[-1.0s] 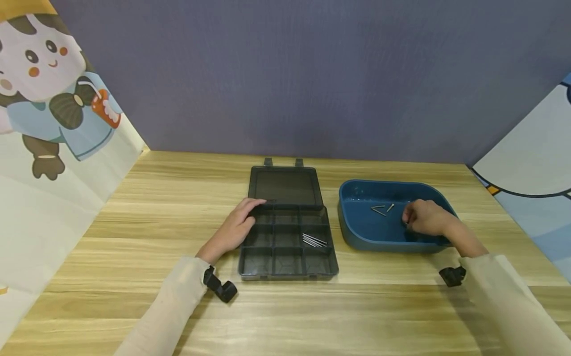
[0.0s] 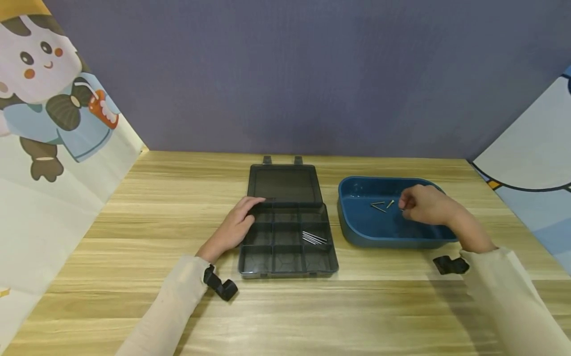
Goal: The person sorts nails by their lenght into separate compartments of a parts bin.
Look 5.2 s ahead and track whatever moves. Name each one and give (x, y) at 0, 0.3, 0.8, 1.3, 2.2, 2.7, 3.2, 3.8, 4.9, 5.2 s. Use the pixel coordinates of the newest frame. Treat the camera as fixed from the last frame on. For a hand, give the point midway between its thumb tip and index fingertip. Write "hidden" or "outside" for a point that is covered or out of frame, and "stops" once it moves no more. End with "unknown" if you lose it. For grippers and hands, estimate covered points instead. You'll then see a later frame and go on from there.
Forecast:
short metal nail: (402, 211) (396, 210) (379, 209) (363, 211) (328, 232) (317, 242) (312, 255) hidden (324, 268) (324, 268)
right hand: (407, 213) (401, 214) (384, 214) (367, 214) (334, 235) (323, 246) (320, 258) (319, 260) (360, 220) (376, 211)

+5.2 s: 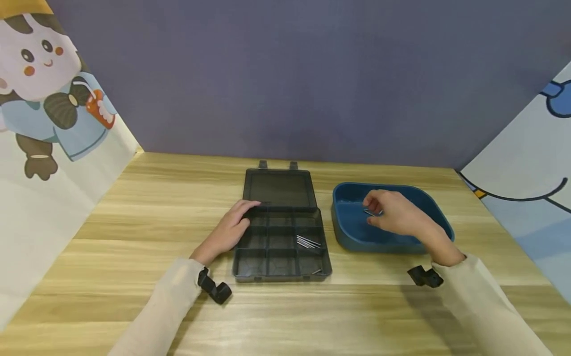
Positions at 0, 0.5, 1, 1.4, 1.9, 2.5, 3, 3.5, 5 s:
short metal nail: (372, 208) (372, 208) (372, 208) (372, 208) (369, 215) (368, 218) (372, 216) (376, 210) (351, 214)
right hand: (369, 216) (376, 210) (373, 213) (371, 214) (372, 221) (373, 221) (376, 218) (380, 212) (354, 217)

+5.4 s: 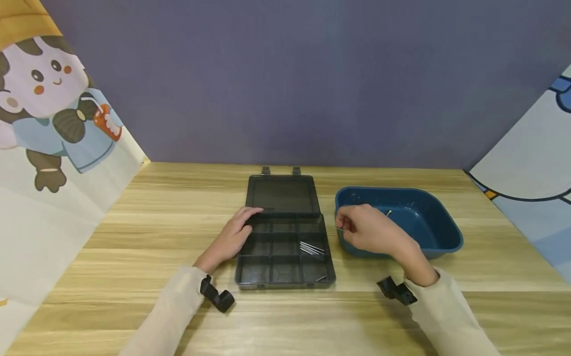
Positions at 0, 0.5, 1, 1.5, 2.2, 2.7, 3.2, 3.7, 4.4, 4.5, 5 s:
short metal nail: (341, 229) (322, 245) (310, 265) (311, 280) (318, 279) (323, 278) stops
right hand: (344, 232) (329, 250) (316, 268) (317, 272) (320, 271) (335, 255) (361, 233) (378, 214) (386, 219) (386, 220) (381, 225)

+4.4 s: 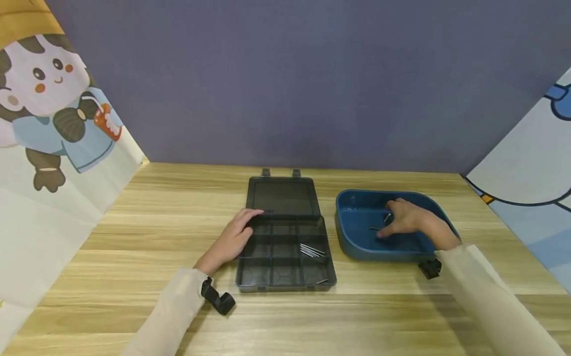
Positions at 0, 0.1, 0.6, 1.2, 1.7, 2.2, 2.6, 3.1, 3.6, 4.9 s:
short brass-colored nail with wide head: (387, 218) (387, 218) (384, 222) (376, 229) (375, 229) (381, 225) (381, 221) (379, 219) (374, 219) (336, 242)
right hand: (385, 222) (386, 223) (380, 228) (380, 233) (380, 232) (386, 226) (386, 225) (383, 223) (376, 222) (338, 247)

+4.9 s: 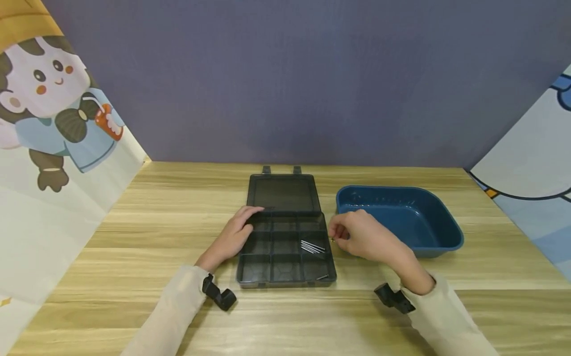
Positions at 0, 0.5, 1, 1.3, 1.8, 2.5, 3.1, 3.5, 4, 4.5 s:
short brass-colored nail with wide head: (334, 238) (318, 254) (312, 265) (321, 272) stops
right hand: (337, 243) (322, 257) (315, 264) (320, 259) (341, 246) (373, 225) (381, 228) (380, 231) stops

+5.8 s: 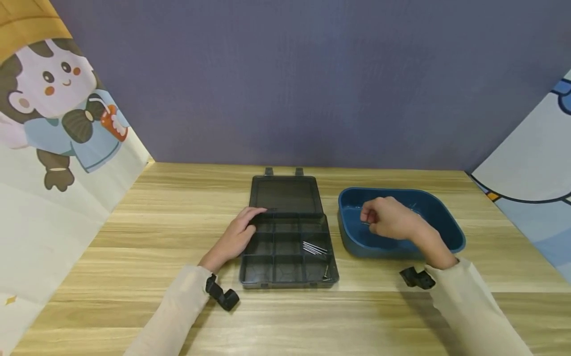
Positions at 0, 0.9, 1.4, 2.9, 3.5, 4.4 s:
short metal nail: (368, 223) (337, 238) (323, 251) (316, 272) stops
blue plastic tub: (400, 222) (400, 222) (400, 222) (410, 219) (420, 217) (420, 217)
right hand: (371, 227) (342, 241) (330, 253) (334, 243) (330, 223) (327, 186)

